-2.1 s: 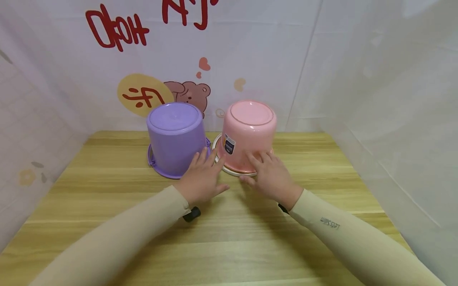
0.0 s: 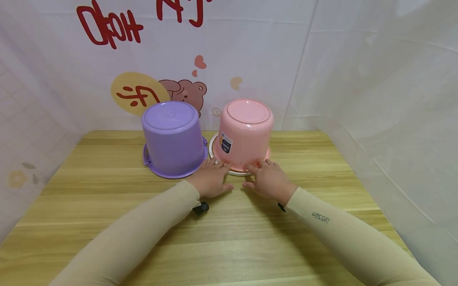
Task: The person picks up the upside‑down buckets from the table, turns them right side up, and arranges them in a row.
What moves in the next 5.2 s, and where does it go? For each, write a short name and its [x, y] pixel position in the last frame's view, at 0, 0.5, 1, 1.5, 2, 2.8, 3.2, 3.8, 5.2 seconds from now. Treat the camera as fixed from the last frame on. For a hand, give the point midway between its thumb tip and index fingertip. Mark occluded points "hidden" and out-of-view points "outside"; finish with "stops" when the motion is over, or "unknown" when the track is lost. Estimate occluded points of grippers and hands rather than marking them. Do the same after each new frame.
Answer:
pink plastic bucket: [243, 137] [243, 137] [243, 137] [244, 137] [243, 137] [243, 131] [243, 128] [242, 126] [244, 136]
right hand: [244, 176] [245, 178] [252, 178] [257, 175] [259, 172] [253, 165] [251, 161] [250, 156] [251, 125]

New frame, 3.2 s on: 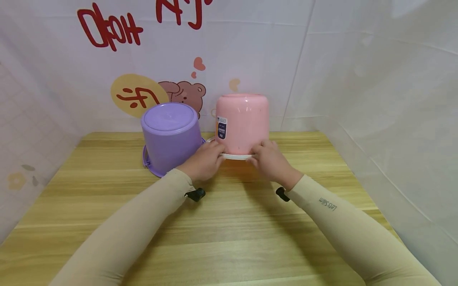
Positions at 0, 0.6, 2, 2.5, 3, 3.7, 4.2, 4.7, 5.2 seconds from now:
pink plastic bucket: [242, 129] [240, 126] [243, 136] [245, 144] [246, 145] [250, 141] [251, 138] [250, 137] [251, 132]
left hand: [223, 158] [225, 154] [231, 122] [232, 120] [230, 121] [223, 117] [221, 116] [219, 116] [224, 121]
right hand: [250, 161] [249, 156] [249, 125] [252, 123] [257, 117] [271, 104] [277, 102] [273, 104] [281, 104]

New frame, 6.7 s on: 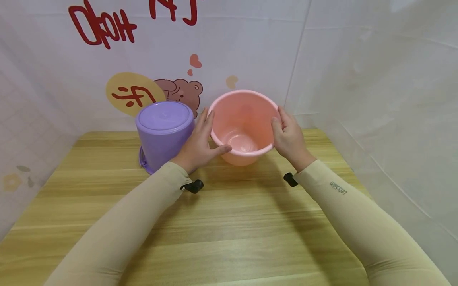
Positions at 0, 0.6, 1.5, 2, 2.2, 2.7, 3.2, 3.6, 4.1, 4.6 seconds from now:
right hand: [276, 110] [266, 125] [267, 124] stops

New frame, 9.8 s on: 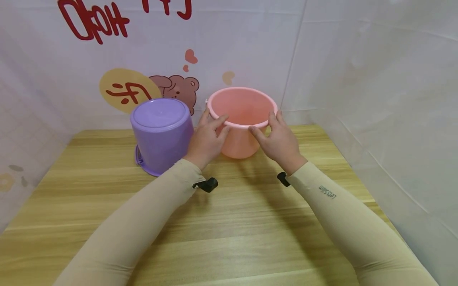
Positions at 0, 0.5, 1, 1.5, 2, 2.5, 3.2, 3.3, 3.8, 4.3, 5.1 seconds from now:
left hand: [230, 120] [232, 121] [231, 121] [232, 123] [232, 122] [233, 124] [233, 124] [234, 124] [233, 125] [232, 123] [229, 136]

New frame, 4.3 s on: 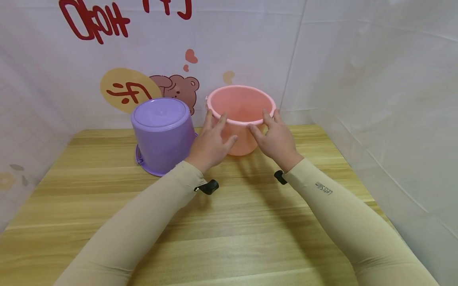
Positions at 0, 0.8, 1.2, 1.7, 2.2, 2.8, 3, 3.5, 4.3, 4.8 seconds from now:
purple plastic bucket: [164, 137] [164, 137] [164, 137] [164, 137] [164, 137] [164, 137] [164, 137] [164, 136] [165, 132] [162, 127]
left hand: [232, 123] [229, 135] [195, 173] [162, 184] [162, 185] [162, 183] [163, 182] [163, 182] [158, 176] [155, 167]
right hand: [257, 117] [258, 113] [217, 148] [193, 168] [195, 171] [196, 172] [197, 171] [196, 170] [190, 167] [185, 160]

